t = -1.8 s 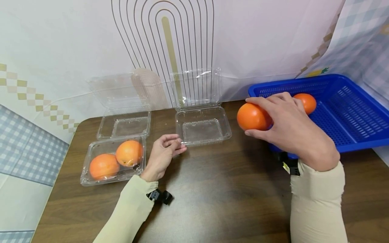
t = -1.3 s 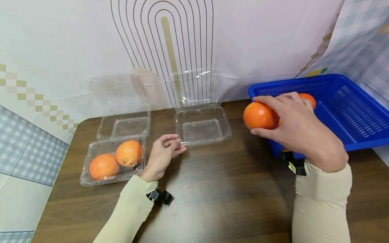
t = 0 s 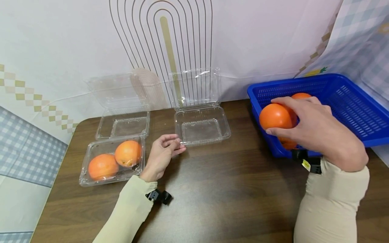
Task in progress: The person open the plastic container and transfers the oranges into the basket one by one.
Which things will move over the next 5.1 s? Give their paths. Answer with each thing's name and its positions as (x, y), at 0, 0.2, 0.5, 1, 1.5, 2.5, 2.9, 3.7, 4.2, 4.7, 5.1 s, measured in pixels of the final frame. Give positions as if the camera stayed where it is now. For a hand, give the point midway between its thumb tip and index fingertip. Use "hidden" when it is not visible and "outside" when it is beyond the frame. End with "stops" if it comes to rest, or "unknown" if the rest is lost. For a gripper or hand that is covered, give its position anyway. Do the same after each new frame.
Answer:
dark orange fruit: (276, 119) (279, 119) (283, 122) (290, 127) (292, 130) (291, 131) (290, 128) (287, 132) (288, 135) stops
right hand: (268, 117) (271, 117) (276, 119) (284, 123) (286, 126) (285, 127) (286, 126) (286, 129) (288, 130) stops

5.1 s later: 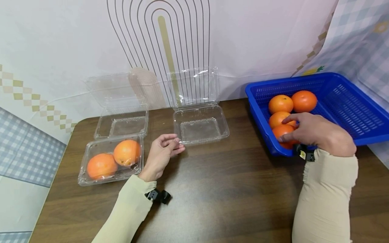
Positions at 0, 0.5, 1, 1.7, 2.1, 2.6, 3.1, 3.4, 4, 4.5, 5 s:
light orange fruit: (127, 153) (127, 153) (127, 153) (127, 153) (127, 153) (127, 153) (127, 153) (127, 153) (127, 153) (126, 153) (134, 159)
orange fruit: (101, 166) (101, 166) (101, 166) (101, 166) (101, 166) (101, 166) (101, 166) (101, 166) (101, 166) (102, 167) (109, 171)
clear clamshell container with oranges: (112, 160) (112, 160) (112, 160) (112, 160) (112, 160) (112, 160) (112, 160) (112, 160) (112, 160) (114, 160) (122, 165)
empty clear clamshell container: (199, 115) (199, 115) (199, 115) (199, 115) (199, 115) (199, 115) (199, 115) (199, 115) (195, 116) (188, 113) (180, 113)
left hand: (180, 139) (180, 139) (180, 138) (179, 139) (177, 136) (171, 131) (167, 129) (143, 136) (90, 155) (93, 159) (100, 164)
right hand: (285, 131) (284, 132) (277, 127) (267, 114) (252, 111) (229, 115) (222, 115) (221, 116) (221, 114) (213, 111) (203, 108)

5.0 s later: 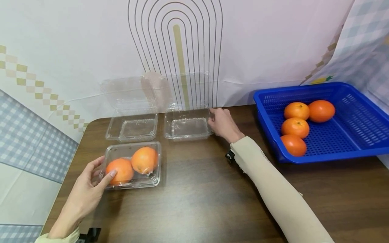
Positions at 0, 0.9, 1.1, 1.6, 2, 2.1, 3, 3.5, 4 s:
light orange fruit: (145, 160) (162, 167) (166, 166) (179, 162) (188, 160) (191, 160) (213, 153) (220, 151) (229, 150)
orange fruit: (120, 171) (137, 177) (141, 176) (154, 172) (163, 171) (167, 170) (192, 165) (199, 161) (208, 159)
clear clamshell container with oranges: (132, 165) (149, 173) (154, 172) (167, 169) (177, 167) (180, 166) (205, 159) (212, 157) (211, 155)
empty clear clamshell container: (188, 116) (170, 117) (167, 117) (161, 117) stops
empty clear clamshell container: (132, 117) (120, 119) (116, 120) (110, 122) stops
left hand: (111, 163) (130, 169) (134, 169) (148, 164) (158, 162) (161, 162) (190, 157) (195, 158) (190, 160)
right hand: (211, 112) (193, 112) (189, 112) (185, 112) (190, 111) (193, 114) (217, 163) (223, 159) (224, 157)

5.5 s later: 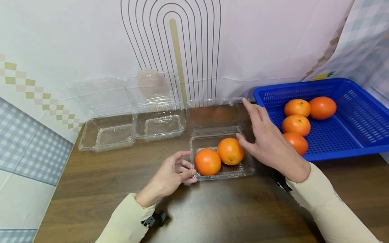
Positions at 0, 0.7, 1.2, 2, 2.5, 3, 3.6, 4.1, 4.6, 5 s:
light orange fruit: (230, 151) (230, 151) (230, 151) (231, 149) (231, 149) (231, 149) (231, 149) (232, 148) (235, 146) (238, 144)
right hand: (241, 117) (234, 137) (230, 146) (228, 153) (228, 154) (226, 153) (227, 153) (228, 152) (230, 150) (231, 148)

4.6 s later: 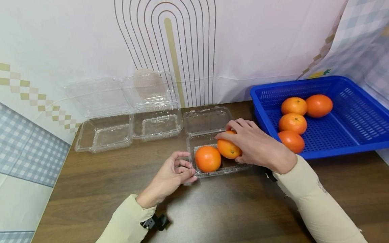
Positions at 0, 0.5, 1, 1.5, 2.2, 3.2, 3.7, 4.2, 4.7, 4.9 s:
light orange fruit: (230, 145) (232, 143) (235, 141) (238, 140) (245, 137) (259, 133) (268, 130) (274, 128) (280, 126) (283, 125)
right hand: (227, 149) (228, 148) (231, 146) (234, 145) (240, 141) (253, 135) (261, 132) (269, 130) (275, 127) (277, 127)

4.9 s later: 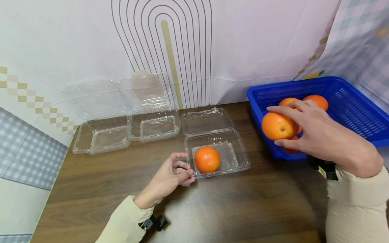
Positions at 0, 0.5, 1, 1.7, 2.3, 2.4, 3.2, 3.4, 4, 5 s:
light orange fruit: (279, 126) (285, 126) (290, 125) (289, 128) (290, 129) (290, 129) (289, 130) (290, 131) (290, 134) (287, 138)
right hand: (273, 127) (278, 128) (285, 127) (284, 128) (284, 129) (284, 130) (284, 132) (284, 131) (284, 135) (287, 138)

